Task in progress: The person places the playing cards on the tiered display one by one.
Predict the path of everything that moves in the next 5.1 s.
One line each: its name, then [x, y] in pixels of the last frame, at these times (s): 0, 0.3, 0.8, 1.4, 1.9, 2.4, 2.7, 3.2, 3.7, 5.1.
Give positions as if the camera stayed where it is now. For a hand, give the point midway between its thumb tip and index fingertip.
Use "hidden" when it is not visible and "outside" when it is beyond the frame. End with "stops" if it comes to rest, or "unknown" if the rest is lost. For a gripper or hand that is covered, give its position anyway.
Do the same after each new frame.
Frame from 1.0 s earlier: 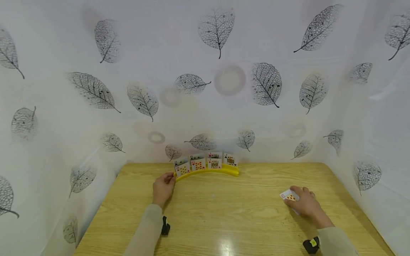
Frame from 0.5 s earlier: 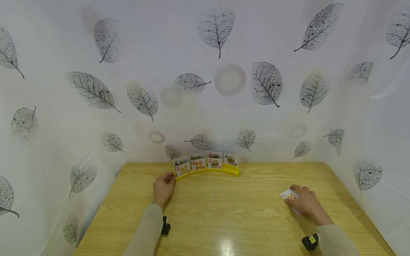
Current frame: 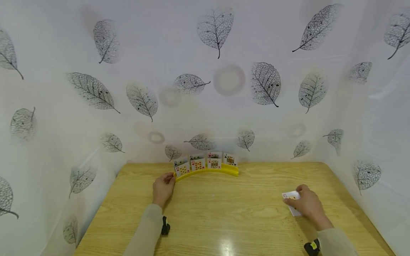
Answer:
ten of diamonds playing card: [293, 202] [293, 201] [292, 203] [275, 192] [261, 185] [248, 177] [243, 173] [236, 168] [233, 166] hidden
right hand: [291, 195] [291, 194] [294, 191] [279, 186] [265, 179] [253, 172] [248, 169] [242, 166] [239, 166] unknown

